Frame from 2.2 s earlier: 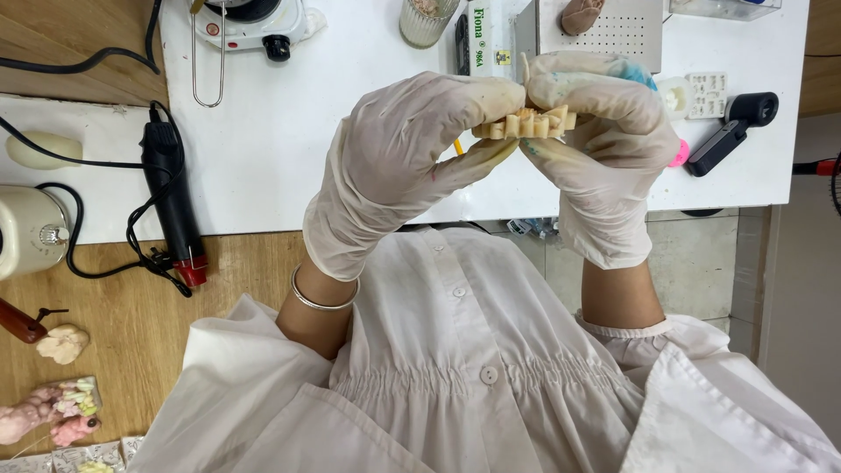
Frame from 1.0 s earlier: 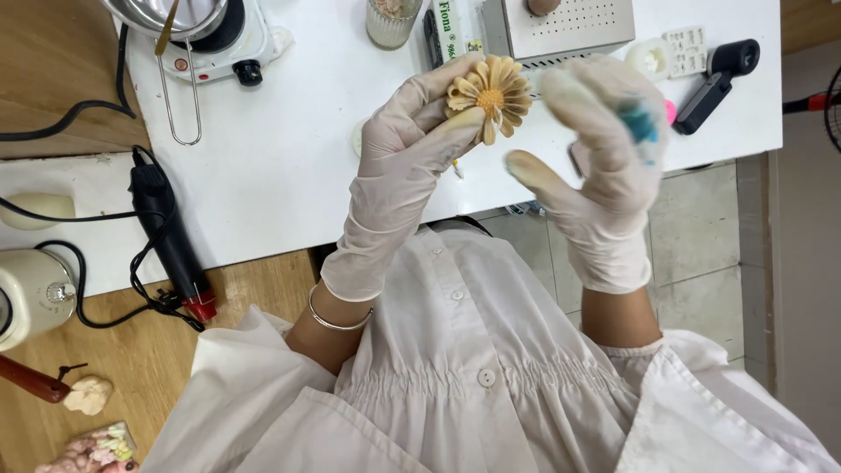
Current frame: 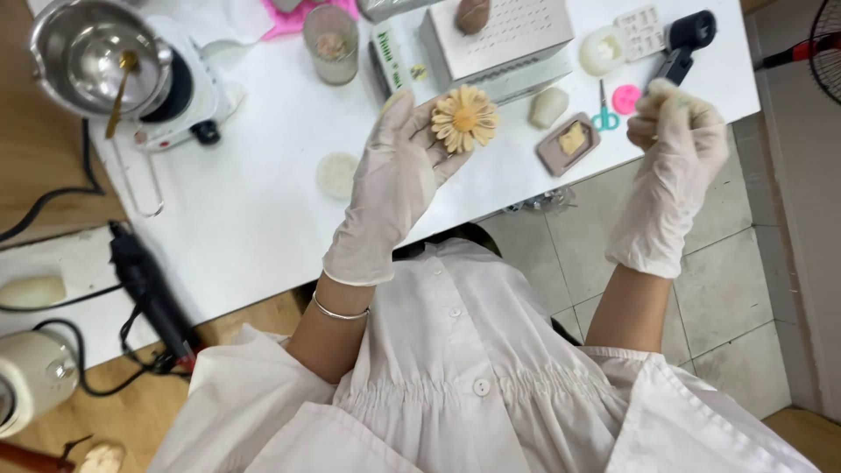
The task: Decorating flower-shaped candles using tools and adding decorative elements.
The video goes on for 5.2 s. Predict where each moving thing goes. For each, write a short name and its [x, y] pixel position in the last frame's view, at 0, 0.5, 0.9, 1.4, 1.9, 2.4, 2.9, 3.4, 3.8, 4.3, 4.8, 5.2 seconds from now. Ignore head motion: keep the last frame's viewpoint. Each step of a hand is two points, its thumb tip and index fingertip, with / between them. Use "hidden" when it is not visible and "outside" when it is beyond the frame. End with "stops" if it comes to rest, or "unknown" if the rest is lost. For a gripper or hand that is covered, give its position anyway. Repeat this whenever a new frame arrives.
cream daisy-shaped candle: [464, 118] [574, 10] [578, 5] [551, 14] [543, 1] outside [545, 2] stops
black handheld mini fan: [682, 50] [683, 46] [734, 65] outside [598, 2] [587, 17] [590, 18] [589, 61] [575, 105] [569, 113] [554, 95] [557, 93]
left hand: [395, 99]/[448, 96] [478, 19]/[514, 22] [504, 15]/[500, 8] [505, 26]/[488, 16] [485, 14]/outside [491, 17]/[486, 4] [489, 33]/[451, 35] [461, 60]/[464, 48] [481, 47]/[478, 40] [478, 79]/[490, 79] [481, 93]/[512, 86] [489, 95]/[519, 85]
right hand: [673, 92]/[659, 94] [669, 60]/[711, 61] [718, 61]/[731, 61] [675, 33]/outside [600, 32]/outside [584, 51]/outside [585, 54]/outside [570, 89]/[596, 60] [567, 125]/[597, 91] [558, 132]/[588, 90] [551, 112]/[579, 76] [548, 115]/[576, 83]

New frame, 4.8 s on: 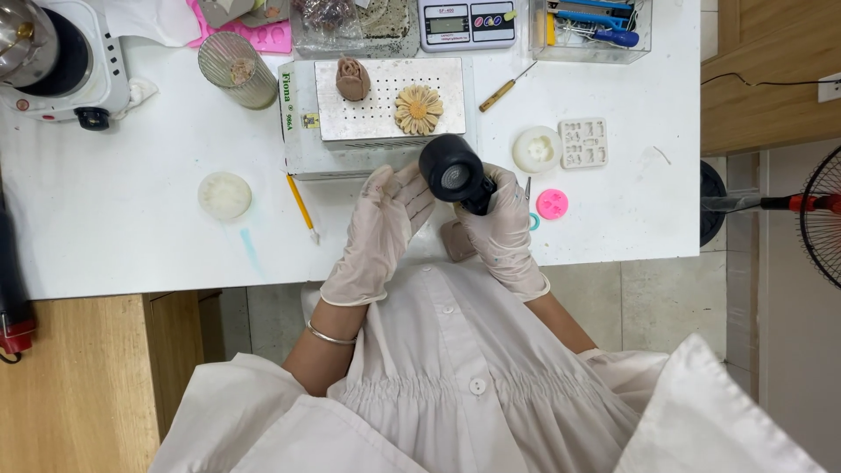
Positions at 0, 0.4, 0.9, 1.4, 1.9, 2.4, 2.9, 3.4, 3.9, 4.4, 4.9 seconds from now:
cream daisy-shaped candle: [418, 109] [418, 109] [418, 109] [418, 109] [418, 109] [442, 116] [447, 112] [437, 104] [433, 88] [447, 97] [447, 97]
black handheld mini fan: [464, 180] [469, 177] [449, 184] [457, 80] [451, 49] [507, 50] [508, 58] [504, 67] [511, 59] [507, 63] [470, 52]
left hand: [383, 168]/[423, 164] [387, 173]/[427, 165] [387, 176]/[404, 169] [385, 177]/[420, 169] [356, 188]/[388, 175] [452, 124]/[443, 92] [443, 131]/[445, 93] [418, 76]/[416, 74] [417, 63]/[415, 59] [431, 115]/[426, 67] [438, 221]/[436, 193]
right hand: [457, 196]/[485, 168] [456, 198]/[486, 173] [443, 201]/[470, 169] [473, 119]/[477, 58] [479, 90]/[463, 38] [511, 103]/[520, 43] [505, 108]/[519, 49] [503, 114]/[515, 56] [506, 108]/[522, 52] [502, 106]/[523, 58] [484, 93]/[485, 33]

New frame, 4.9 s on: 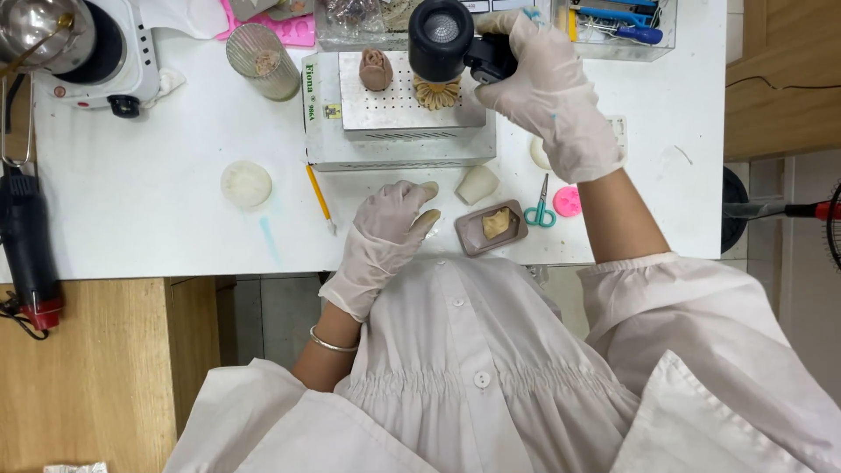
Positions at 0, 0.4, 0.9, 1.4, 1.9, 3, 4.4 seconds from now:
black handheld mini fan: [464, 47] [469, 40] [486, 47] [497, 54] [503, 56] [500, 58] [487, 49]
brown rosebud candle: [374, 70] [374, 70] [369, 82] [370, 74] [386, 105] [364, 96] [377, 94]
left hand: [436, 218]/[433, 190] [403, 125]/[344, 76] [393, 87]/[357, 50] [332, 69]/[379, 53] [357, 84]/[389, 105] [412, 108]/[375, 55] [393, 123]/[365, 44]
right hand: [480, 89]/[479, 28] [483, 86]/[484, 28] [490, 94]/[502, 34] [495, 102]/[512, 43] [495, 103]/[518, 46] [496, 103]/[517, 47] [489, 94]/[502, 36]

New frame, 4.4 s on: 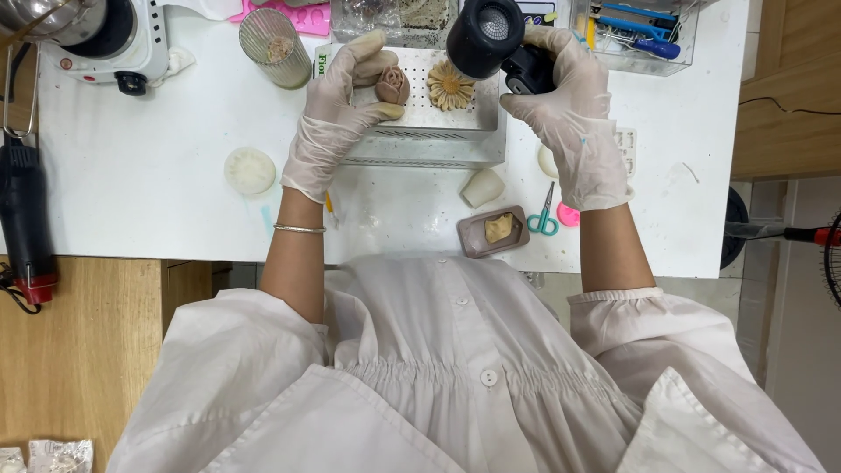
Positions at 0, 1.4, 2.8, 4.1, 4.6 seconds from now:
black handheld mini fan: [505, 51] [517, 143] [502, 138] [99, 328] outside
brown rosebud candle: [393, 87] [434, 67] [402, 88] [16, 373] outside
left hand: [403, 118]/[382, 35] [394, 67]/[441, 53] [434, 115]/[387, 32] [97, 324]/[45, 320] outside
right hand: [502, 96]/[521, 39] [478, 172]/[537, 132] [475, 173]/[516, 134] [115, 365]/[104, 308] [14, 418]/outside

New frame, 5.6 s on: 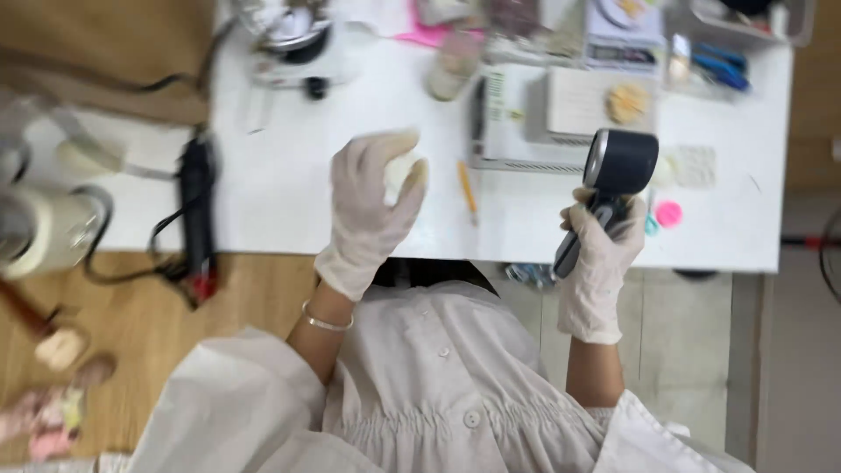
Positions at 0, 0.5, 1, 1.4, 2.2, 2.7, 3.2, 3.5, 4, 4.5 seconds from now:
cream daisy-shaped candle: [626, 102] [626, 102] [623, 141] [602, 122] [402, 112] [375, 165] [422, 192] [445, 185] [506, 175] [556, 138]
black handheld mini fan: [611, 192] [702, 199] [686, 184] [688, 167] [508, 152] [451, 198] [489, 224] [514, 223] [557, 211] [622, 201]
left hand: [420, 165]/[409, 136] [635, 178]/[644, 90] [617, 180]/[646, 98] [608, 156]/[606, 99] [373, 83]/[404, 84] [372, 138]/[390, 138] [428, 174]/[440, 173] [439, 171]/[455, 166] [499, 167]/[509, 157] [552, 171]/[552, 104]
right hand: [575, 209]/[600, 191] [667, 213]/[701, 195] [655, 203]/[690, 181] [654, 188]/[692, 162] [474, 183]/[514, 149] [420, 220]/[457, 192] [457, 245]/[497, 218] [480, 245]/[521, 219] [526, 233]/[565, 208] [588, 216]/[625, 198]

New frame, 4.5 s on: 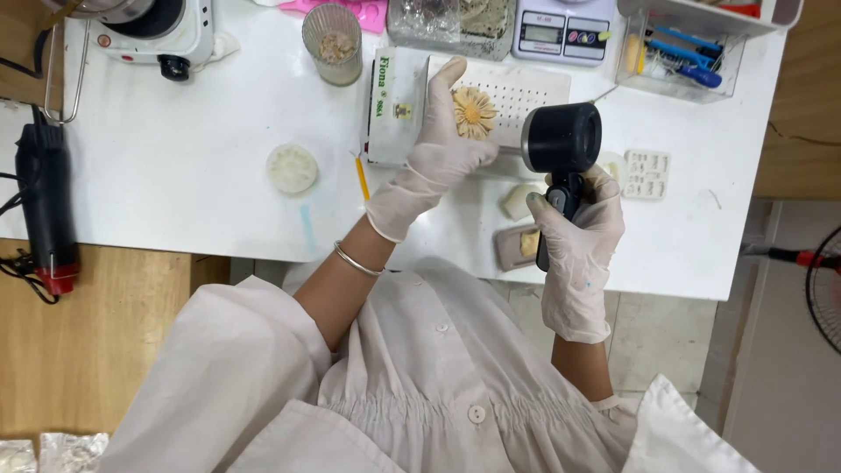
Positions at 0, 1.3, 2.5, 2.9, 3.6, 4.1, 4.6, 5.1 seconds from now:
cream daisy-shaped candle: [472, 113] [534, 84] stops
black handheld mini fan: [564, 168] [584, 181] [550, 232] [501, 224] [444, 197] [454, 190] [471, 168] [471, 168]
ribbed glass jar candle: [332, 43] [332, 43] [336, 182] [322, 202] [322, 210] [326, 205] [302, 195] [317, 195]
left hand: [485, 147]/[463, 65] [416, 125]/[337, 40] [368, 200]/[323, 138] [364, 221]/[313, 160] [362, 229]/[312, 169] [368, 223]/[312, 165] [352, 204]/[285, 164] [362, 200]/[296, 164]
right hand: [529, 199]/[568, 161] [549, 197]/[594, 192] [522, 248]/[544, 237] [489, 250]/[507, 228] [448, 217]/[446, 195] [454, 211]/[461, 174] [684, 91]/[703, 78] [691, 44]/[689, 52]

